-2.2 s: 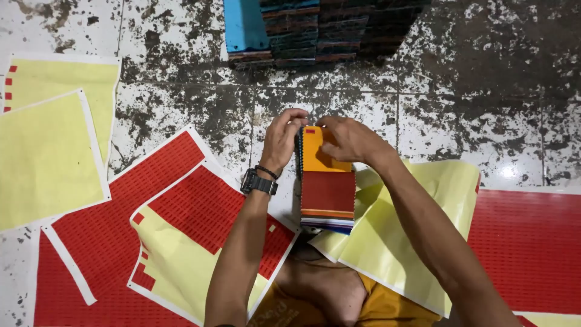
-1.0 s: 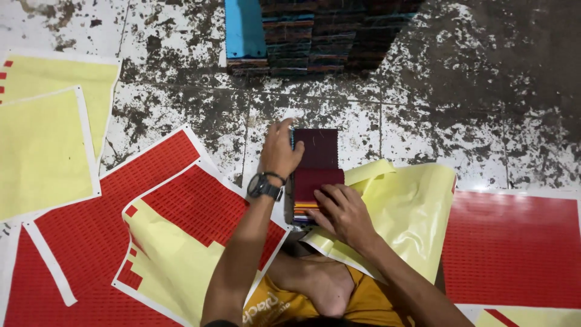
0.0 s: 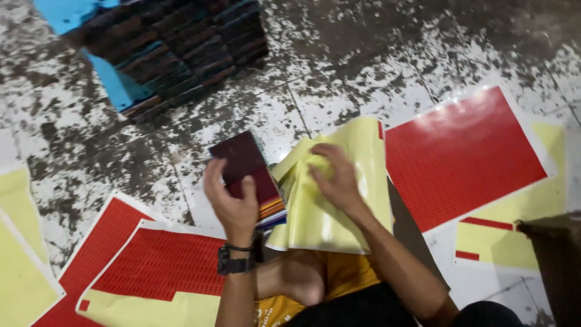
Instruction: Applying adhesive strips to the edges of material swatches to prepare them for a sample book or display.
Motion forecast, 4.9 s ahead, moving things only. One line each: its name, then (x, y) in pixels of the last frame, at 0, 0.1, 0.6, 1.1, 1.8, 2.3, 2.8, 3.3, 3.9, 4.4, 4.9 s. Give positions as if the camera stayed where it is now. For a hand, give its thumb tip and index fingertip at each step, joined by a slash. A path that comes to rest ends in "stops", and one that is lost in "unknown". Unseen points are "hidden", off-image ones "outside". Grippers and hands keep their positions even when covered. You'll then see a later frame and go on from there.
nearly empty yellow sticker backing sheet: (334, 189) (334, 189) (332, 191) (339, 192) (341, 193) (333, 194) (343, 192) (343, 192) (337, 194) (338, 195) (328, 201)
small red adhesive strip: hidden hidden hidden hidden (373, 142) (368, 143) (364, 125) (360, 123) (353, 130) (356, 112) (347, 122)
small red adhesive strip: hidden hidden hidden hidden hidden hidden (375, 143) (372, 142) (362, 143) (363, 119) (351, 127)
left hand: (249, 178)/(225, 161) (286, 168)/(280, 154) (361, 163)/(361, 140) (360, 171)/(361, 147) (372, 146)/(364, 137) (368, 148)/(365, 146) (373, 146)/(359, 129) (375, 144)/(358, 127) (363, 147)/(350, 132) (374, 138)/(353, 115) (361, 145)/(344, 125)
right hand: (310, 170)/(312, 152) (344, 169)/(352, 151) (381, 174)/(382, 163) (367, 145)/(367, 147) (372, 158)/(374, 145) (367, 147)/(370, 144) (375, 159)/(374, 144) (378, 152)/(373, 141) (372, 141)/(375, 138) (373, 153)/(371, 137) (364, 145)/(370, 146)

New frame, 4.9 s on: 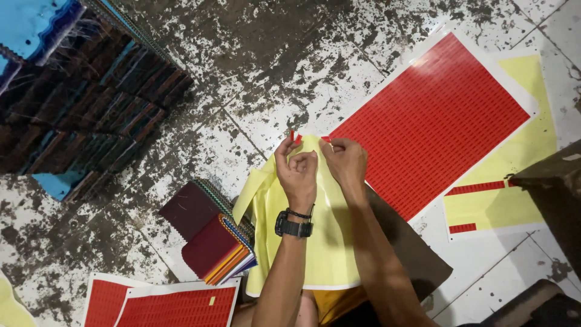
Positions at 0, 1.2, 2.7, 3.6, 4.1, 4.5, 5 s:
fabric swatch book: (208, 232) (208, 232) (208, 232) (229, 214) (236, 208) (234, 207) (224, 209)
small red adhesive strip: (299, 139) (302, 143) (153, 200) hidden hidden (167, 199) (177, 194)
small red adhesive strip: (326, 139) (318, 149) (172, 206) (183, 194) (182, 193) hidden hidden
left hand: (314, 155)/(290, 139) (315, 151)/(286, 135) (144, 217)/(171, 204) (174, 218)/(177, 211) (184, 210)/(184, 197) (178, 213)/(157, 198) (184, 208)/(168, 189)
right hand: (322, 148)/(331, 145) (326, 138)/(333, 135) (187, 201)/(181, 195) (190, 192)/(190, 192) (202, 178)/(190, 170) (193, 181)/(191, 182) (189, 191)/(183, 190)

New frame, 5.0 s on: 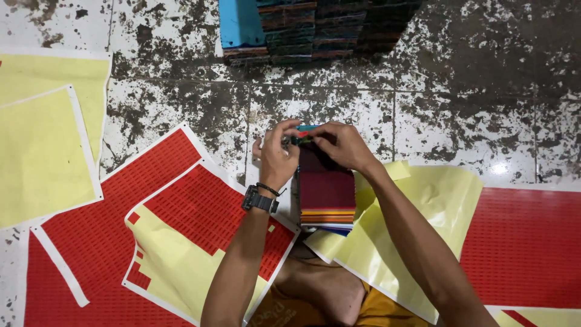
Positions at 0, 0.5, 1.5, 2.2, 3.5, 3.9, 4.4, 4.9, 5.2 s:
small red adhesive strip: hidden hidden hidden hidden (290, 137) (302, 140) (301, 138) (307, 134) hidden
left hand: (291, 147)/(298, 123) (290, 147)/(296, 125) (292, 140)/(302, 132) (289, 144)/(298, 122) (280, 137)/(286, 115) (286, 137)/(291, 117) (290, 139)/(297, 119) (282, 141)/(295, 127) (291, 139)/(303, 135)
right hand: (318, 141)/(312, 136) (312, 140)/(310, 138) (317, 133)/(318, 127) (313, 146)/(310, 142) (322, 128)/(325, 135) (316, 146)/(313, 143) (314, 141)/(310, 138) stops

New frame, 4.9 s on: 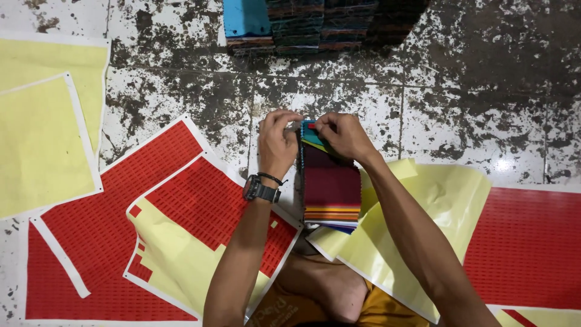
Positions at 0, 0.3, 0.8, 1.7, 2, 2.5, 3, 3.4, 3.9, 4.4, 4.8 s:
small red adhesive strip: hidden hidden hidden (310, 142) (317, 126) hidden hidden hidden hidden hidden hidden
left hand: (286, 133)/(301, 119) (295, 132)/(308, 128) (297, 131)/(309, 128) (292, 111)/(295, 101) (288, 121)/(298, 119) (300, 130)/(310, 128) (300, 133)/(310, 130) (303, 126)/(313, 116) (305, 132)/(310, 128) (309, 139)/(312, 138) (310, 150)/(311, 138)
right hand: (319, 130)/(317, 129) (317, 131)/(316, 130) (326, 124)/(326, 123) (318, 145)/(315, 145) (325, 129)/(323, 131) (320, 132)/(319, 131) (328, 129)/(326, 122) (331, 150)/(330, 147) (329, 157)/(323, 143) (339, 148)/(334, 135) (337, 160)/(336, 138)

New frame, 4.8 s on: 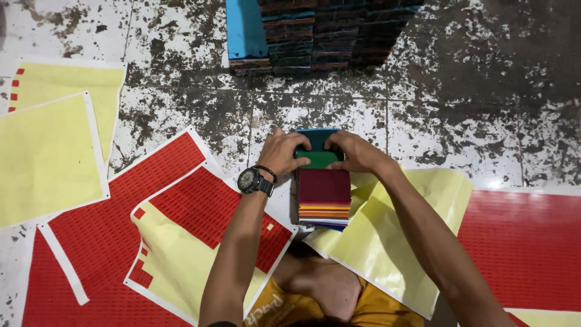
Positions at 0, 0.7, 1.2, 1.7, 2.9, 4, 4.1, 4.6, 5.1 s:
left hand: (306, 160)/(306, 149) (305, 158)/(307, 151) (279, 161)/(285, 158) (218, 265)/(195, 245) (265, 274)/(264, 264) (262, 272)/(262, 270) (262, 273)/(261, 271) (252, 270)/(252, 266) (264, 274)/(252, 265)
right hand: (330, 168)/(329, 149) (328, 159)/(328, 152) (342, 147)/(343, 132) (233, 249)/(232, 230) (270, 264)/(271, 258) (273, 264)/(276, 251) (271, 264)/(275, 254) (265, 264)/(262, 262) (269, 264)/(273, 248)

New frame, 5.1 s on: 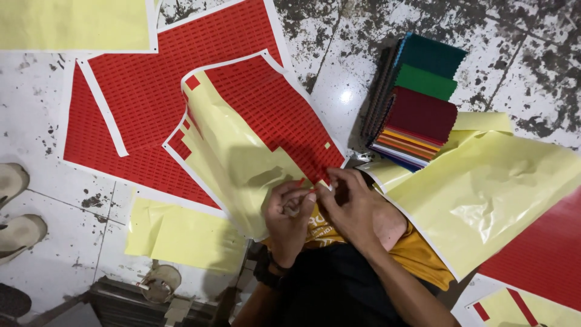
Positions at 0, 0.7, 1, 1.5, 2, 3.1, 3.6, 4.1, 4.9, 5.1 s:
small red adhesive strip: (300, 182) (297, 172) (285, 167) (277, 164) (262, 156) (259, 160) (253, 159) (250, 157) (431, 80) (443, 76)
small red adhesive strip: hidden (312, 190) (300, 184) (294, 174) (279, 165) (277, 171) (272, 174) (271, 172) (454, 87) (466, 85)
small red adhesive strip: hidden hidden hidden hidden hidden (274, 215) (265, 220) (253, 222) hidden hidden
small red adhesive strip: hidden hidden hidden hidden hidden (290, 183) (283, 187) (283, 181) (444, 129) (455, 127)
left hand: (314, 195)/(300, 182) (315, 195)/(293, 177) (306, 188)/(279, 168) (305, 190)/(272, 166) (276, 183)/(259, 163) (255, 187)/(254, 167) (246, 190)/(248, 168) (230, 194)/(244, 164) (434, 113)/(438, 130) (449, 106)/(445, 129)
right hand: (319, 188)/(328, 173) (317, 201)/(317, 185) (311, 179)/(316, 171) (318, 182)/(320, 165) (300, 191)/(307, 186) (293, 179)/(298, 175) (287, 193)/(291, 188) (290, 225)/(295, 213) (456, 141)/(460, 132) (465, 137)/(463, 131)

